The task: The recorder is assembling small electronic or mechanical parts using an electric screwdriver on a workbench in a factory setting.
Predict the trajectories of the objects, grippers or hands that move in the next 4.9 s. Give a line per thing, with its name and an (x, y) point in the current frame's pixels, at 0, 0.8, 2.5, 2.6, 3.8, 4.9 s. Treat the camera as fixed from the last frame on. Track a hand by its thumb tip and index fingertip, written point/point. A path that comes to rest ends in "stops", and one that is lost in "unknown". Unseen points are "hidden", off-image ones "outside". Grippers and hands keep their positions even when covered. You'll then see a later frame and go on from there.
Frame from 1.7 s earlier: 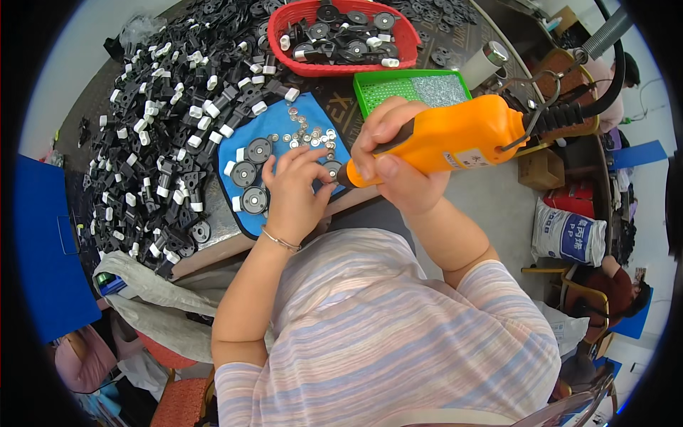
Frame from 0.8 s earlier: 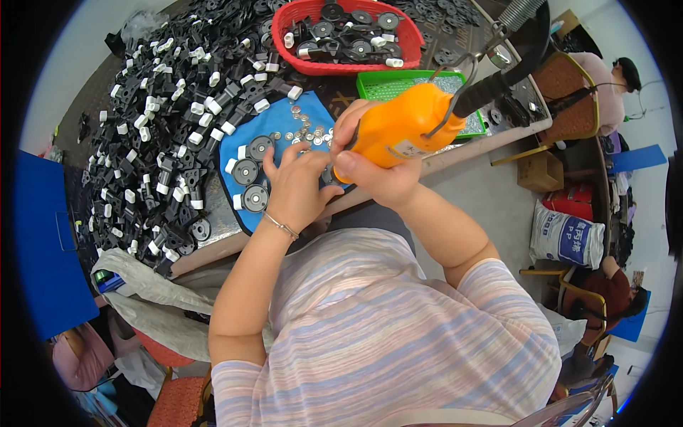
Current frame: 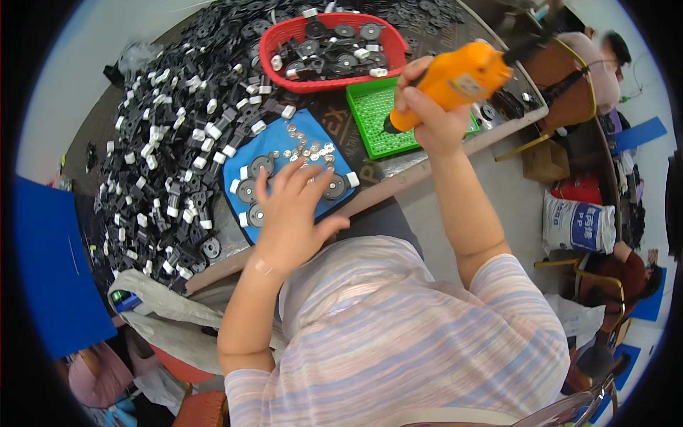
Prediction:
orange electric screwdriver: (450, 83) (417, 73) (250, 87) (250, 87) (231, 104) (427, 72)
black round plastic part with white tab: (261, 167) (261, 167) (261, 167) (261, 167) hidden (286, 172)
left hand: (343, 223)/(329, 175) outside outside outside (277, 179)/(259, 148) (293, 189)/(281, 157)
right hand: (403, 94)/(410, 72) (377, 84)/(389, 62) (218, 130)/(221, 103) (219, 129)/(221, 102) (213, 148)/(209, 119) (388, 75)/(399, 64)

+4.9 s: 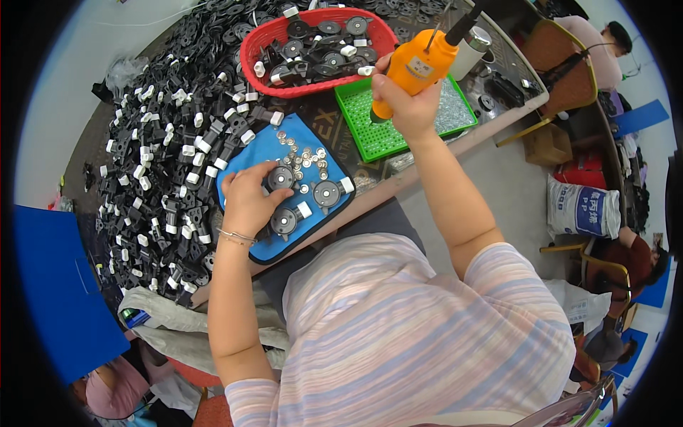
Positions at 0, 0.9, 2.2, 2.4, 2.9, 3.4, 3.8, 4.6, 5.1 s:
orange electric screwdriver: (416, 68) (404, 84) (291, 115) (321, 100) (369, 101) (385, 110) (387, 114) (278, 137) (376, 99)
left hand: (288, 197)/(273, 165) (291, 194)/(282, 163) (294, 191)/(287, 165) (294, 196)/(286, 165) (300, 187)/(295, 180) (304, 189)/(293, 187) (304, 190)/(293, 187) (292, 184)/(278, 167) (294, 190)/(279, 164)
right hand: (374, 76)/(385, 63) (341, 112)/(345, 86) (254, 161)/(254, 134) (268, 145)/(270, 117) (298, 141)/(299, 112) (311, 148)/(309, 118) (311, 153)/(309, 123) (249, 179)/(241, 150) (334, 155)/(327, 124)

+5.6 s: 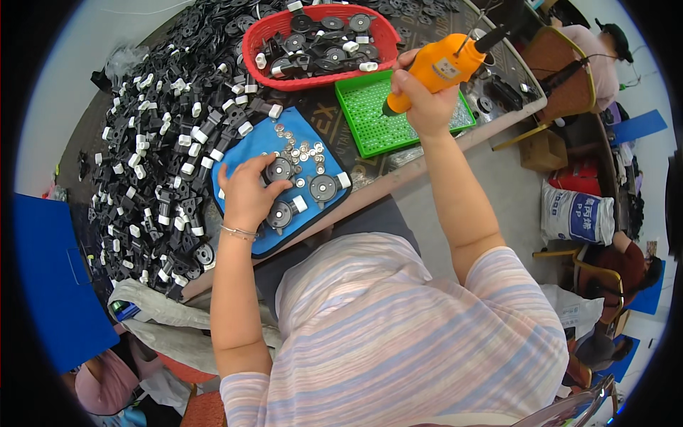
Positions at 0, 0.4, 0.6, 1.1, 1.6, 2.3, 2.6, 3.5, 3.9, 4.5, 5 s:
orange electric screwdriver: (440, 68) (437, 66) (433, 60) (289, 103) (260, 117) (426, 79) (413, 74) (313, 136) (239, 159) (244, 152) (331, 83)
left hand: (289, 187)/(273, 161) (289, 187)/(274, 160) (289, 188)/(273, 160) (293, 183)/(278, 160) (292, 175)/(277, 151) (288, 185)/(273, 160) (288, 185)/(274, 160) (269, 236)/(242, 207) (271, 228)/(244, 215) (269, 228)/(245, 218) (264, 225)/(235, 206)
right hand: (397, 72)/(407, 58) (393, 72)/(403, 58) (391, 68)/(400, 55) (243, 150)/(244, 120) (233, 173)/(221, 136) (380, 86)/(389, 67) (367, 85)/(376, 69) (252, 190)/(250, 159) (209, 215)/(203, 192) (222, 215)/(212, 186) (284, 123)/(285, 96)

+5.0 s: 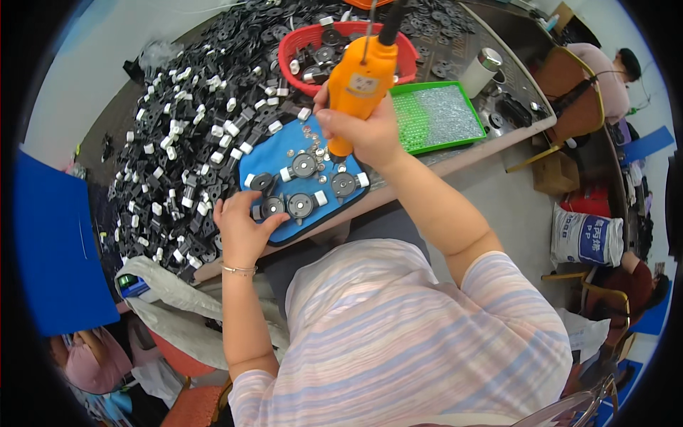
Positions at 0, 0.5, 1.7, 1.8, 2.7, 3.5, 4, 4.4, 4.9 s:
orange electric screwdriver: (359, 85) (413, 63) (417, 72) (429, 70) (306, 107) (267, 111) (279, 99) stops
left hand: (284, 218)/(258, 197) (264, 216)/(243, 207) (264, 200)/(249, 178) (265, 199)/(249, 177) (281, 190)/(265, 170) (286, 187)/(268, 171) (282, 189)/(263, 168) (285, 189)/(263, 170) (284, 185)/(268, 165)
right hand: (317, 115)/(320, 94) (368, 76)/(377, 61) (383, 77)/(394, 66) (391, 74)/(402, 63) (261, 142)/(264, 117) (233, 146)/(234, 123) (240, 132)/(245, 109) stops

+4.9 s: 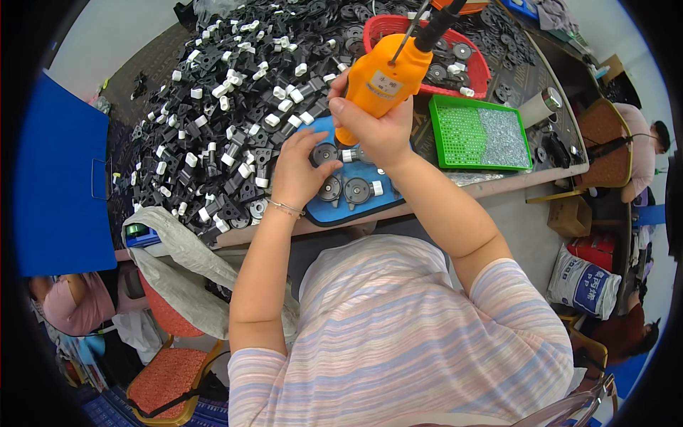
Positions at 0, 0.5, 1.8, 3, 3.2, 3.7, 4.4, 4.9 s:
orange electric screwdriver: (384, 81) (400, 82) (354, 89) (524, 120) (518, 116) (514, 114) (405, 87) (357, 77)
left hand: (337, 165)/(325, 140) (336, 161)/(330, 154) (336, 168)/(324, 145) (336, 156)/(313, 135) (328, 163)/(314, 136) (325, 163)/(311, 133) (335, 164)/(327, 137) (337, 164)/(327, 138)
right hand: (330, 101)/(341, 79) (342, 100)/(349, 78) (312, 118)/(321, 88) (491, 112)/(501, 102) (488, 107)/(496, 98) (483, 107)/(493, 98) (354, 107)/(363, 83) (316, 108)/(320, 77)

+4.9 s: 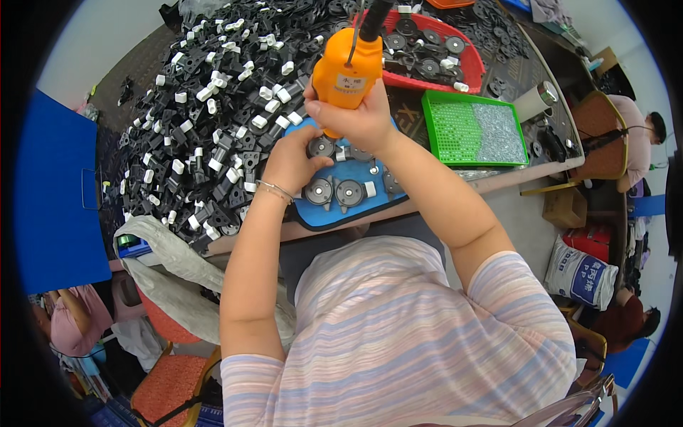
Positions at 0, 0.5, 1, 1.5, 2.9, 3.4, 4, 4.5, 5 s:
orange electric screwdriver: (347, 75) (520, 99) (516, 111) (516, 106) (318, 80) (529, 113) (505, 97) (507, 95) (494, 134)
black round plastic part with white tab: (321, 148) (327, 147) (333, 144) (333, 143) hidden (330, 146) (329, 146) (330, 148) (342, 151)
left hand: (328, 165)/(317, 138) (321, 165)/(313, 136) (317, 165)/(311, 135) (318, 165)/(311, 135) (325, 162)/(317, 140) (319, 163)/(311, 134) (317, 163)/(308, 133) (319, 165)/(304, 126) (354, 209)/(344, 178)
right hand: (303, 109)/(307, 77) (474, 97)/(484, 78) (485, 104)/(496, 93) (482, 100)/(492, 90) (285, 127)/(289, 86) (496, 101)/(507, 91) (475, 90)/(489, 83) (476, 86)/(487, 82) (441, 148)/(446, 118)

